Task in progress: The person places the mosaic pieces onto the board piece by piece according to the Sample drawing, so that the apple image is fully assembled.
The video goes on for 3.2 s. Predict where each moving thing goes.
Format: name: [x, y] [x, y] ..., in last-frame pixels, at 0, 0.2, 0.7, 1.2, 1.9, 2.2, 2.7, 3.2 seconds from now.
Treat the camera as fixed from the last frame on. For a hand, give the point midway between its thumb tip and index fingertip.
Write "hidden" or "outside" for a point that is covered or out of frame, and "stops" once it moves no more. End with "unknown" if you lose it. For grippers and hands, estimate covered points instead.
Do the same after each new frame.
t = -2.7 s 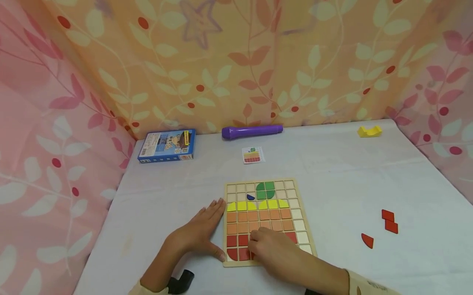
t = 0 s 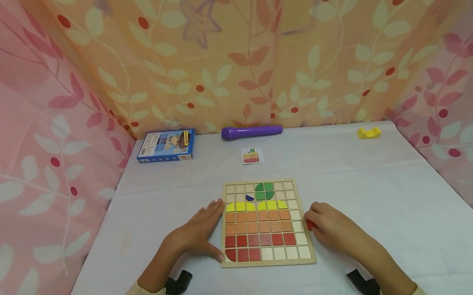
red square tile: [312, 225] [317, 236] [316, 235] [298, 239] [267, 253] stops
red square tile: [390, 229] [390, 229] [390, 229] [390, 229] [390, 229] [390, 229] [330, 222] hidden
right hand: [309, 227] [311, 226] [320, 239] [301, 244] [271, 256] [278, 254] [331, 229] unknown

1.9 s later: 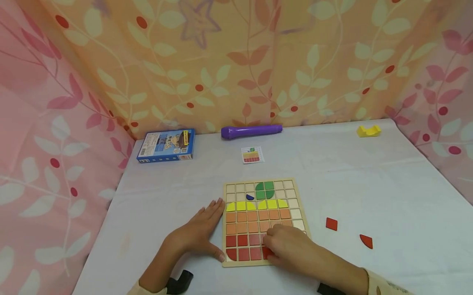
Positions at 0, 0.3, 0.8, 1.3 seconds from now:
right hand: [271, 255] [279, 253] [332, 228] unknown

